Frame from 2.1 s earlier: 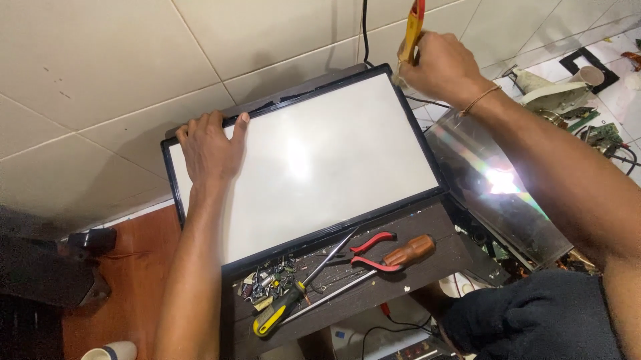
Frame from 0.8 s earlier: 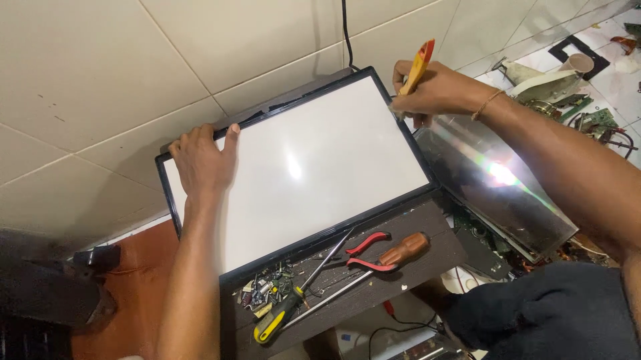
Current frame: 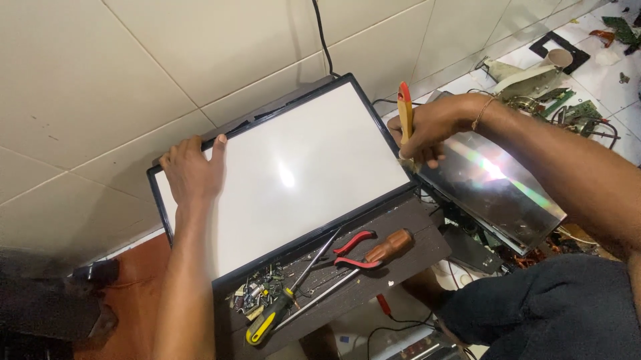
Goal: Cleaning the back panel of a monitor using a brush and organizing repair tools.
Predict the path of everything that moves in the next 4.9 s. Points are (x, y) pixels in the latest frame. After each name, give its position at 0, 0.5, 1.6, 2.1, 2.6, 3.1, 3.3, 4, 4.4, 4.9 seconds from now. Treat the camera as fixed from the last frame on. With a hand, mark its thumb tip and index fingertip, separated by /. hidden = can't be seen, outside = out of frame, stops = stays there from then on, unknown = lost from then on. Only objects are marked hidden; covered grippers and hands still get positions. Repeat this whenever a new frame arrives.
yellow paintbrush with red tip: (407, 125) (400, 123) (400, 76) (398, 81) (393, 82) (388, 75) (378, 77) (390, 76) (384, 86) (395, 84)
right hand: (407, 157)/(407, 150) (401, 151)/(402, 145) (386, 105)/(392, 105) (384, 108)/(392, 107) (378, 118)/(397, 106) (375, 110)/(391, 97) (374, 108)/(383, 106) (379, 111)/(391, 93) (378, 116)/(388, 95) (389, 118)/(398, 100)

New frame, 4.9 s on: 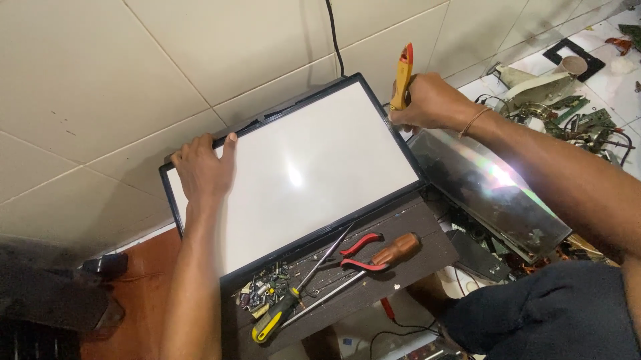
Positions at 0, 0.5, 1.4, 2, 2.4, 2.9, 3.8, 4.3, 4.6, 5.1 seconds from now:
yellow paintbrush with red tip: (402, 85) (402, 130) (386, 183) (321, 225) (274, 243) (236, 241) (154, 235) (161, 234) (163, 237) (159, 239)
left hand: (232, 134)/(217, 149) (234, 127)/(214, 130) (397, 183)/(390, 179) (335, 226)/(330, 231) (282, 241)/(278, 253) (242, 244)/(240, 251) (157, 250)/(156, 247) (165, 251)/(162, 248) (165, 255)/(168, 259) (164, 256)/(173, 257)
right hand: (395, 118)/(404, 101) (403, 155)/(403, 147) (392, 161)/(386, 131) (392, 164)/(389, 133) (390, 164)/(389, 125) (395, 158)/(400, 123) (402, 155)/(402, 115) (399, 155)/(398, 114) (399, 154)/(398, 112) (392, 134)/(404, 111)

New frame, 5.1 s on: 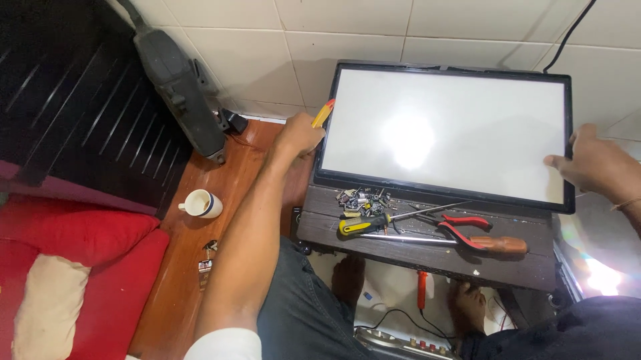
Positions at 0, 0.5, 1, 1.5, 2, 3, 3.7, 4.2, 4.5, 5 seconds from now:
yellow paintbrush with red tip: (319, 121) (307, 100) (313, 86) (321, 91) (329, 95) (322, 93) (323, 107) (320, 119) (321, 127) (355, 137)
left hand: (315, 135)/(317, 140) (311, 106)/(305, 117) (326, 83)/(320, 96) (329, 95)/(320, 105) (335, 101)/(328, 100) (330, 101)/(321, 108) (321, 118)/(319, 119) (317, 132)/(311, 129) (318, 143)/(314, 136) (362, 156)/(351, 154)

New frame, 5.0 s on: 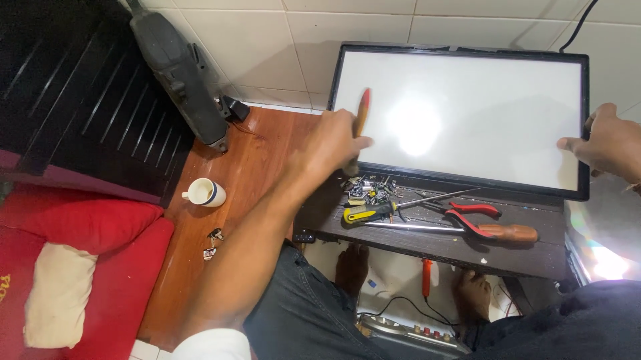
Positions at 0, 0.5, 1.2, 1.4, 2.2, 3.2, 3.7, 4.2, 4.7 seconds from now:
yellow paintbrush with red tip: (359, 125) (388, 129) (314, 86) (326, 98) (349, 95) (356, 93) (313, 77) (337, 113) (361, 107)
left hand: (366, 145)/(355, 143) (394, 142)/(375, 144) (326, 85)/(321, 91) (332, 106)/(337, 97) (356, 108)/(356, 108) (363, 107)/(362, 106) (313, 83)/(309, 82) (344, 119)/(325, 120) (378, 95)/(374, 117)
right hand: (566, 141)/(598, 128) (563, 145)/(595, 129) (562, 147)/(596, 133) (559, 150)/(595, 134) (560, 148)/(595, 135) (562, 147)/(594, 133) (561, 149)/(594, 136) (555, 143)/(587, 136) (496, 158)/(502, 135)

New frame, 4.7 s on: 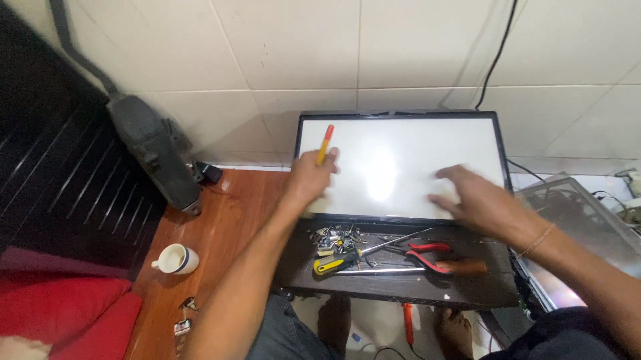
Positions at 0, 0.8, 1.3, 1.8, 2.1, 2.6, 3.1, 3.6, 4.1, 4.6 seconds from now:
yellow paintbrush with red tip: (320, 160) (442, 166) (523, 129) (498, 135) (462, 149) (429, 156) (368, 202) (454, 146) (350, 184) (344, 188)
left hand: (334, 149)/(333, 167) (410, 242)/(377, 224) (373, 209)/(364, 213) (319, 180)/(293, 170) (321, 185)/(294, 171) (322, 183)/(294, 166) (317, 184)/(289, 164) (312, 186)/(294, 164) (300, 183)/(288, 165) (287, 176)/(290, 166)
right hand: (436, 194)/(439, 174) (442, 187)/(440, 176) (506, 145)/(508, 145) (504, 150)/(499, 130) (466, 160)/(465, 141) (442, 172)/(438, 148) (393, 209)/(380, 194) (455, 161)/(455, 141) (370, 193)/(360, 166) (361, 193)/(353, 177)

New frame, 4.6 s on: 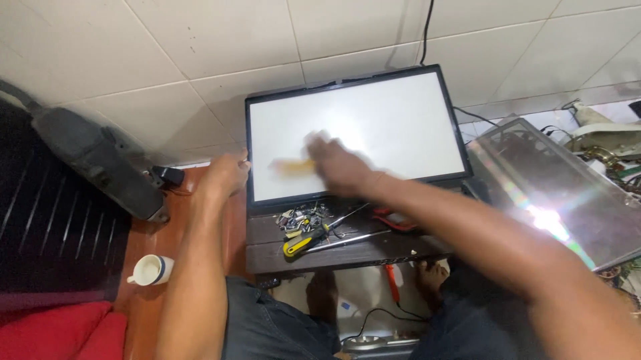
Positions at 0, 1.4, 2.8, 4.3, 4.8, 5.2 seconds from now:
yellow paintbrush with red tip: (304, 167) (413, 118) (352, 194) (362, 176) (420, 105) (376, 115)
left hand: (243, 166)/(246, 155) (353, 151)/(370, 132) (268, 162)/(247, 154) (272, 169)/(252, 153) stops
right hand: (321, 169)/(311, 155) (377, 141)/(373, 131) (387, 200)/(363, 178) (393, 192)/(377, 169) (419, 123)/(418, 118) (374, 143)/(372, 139)

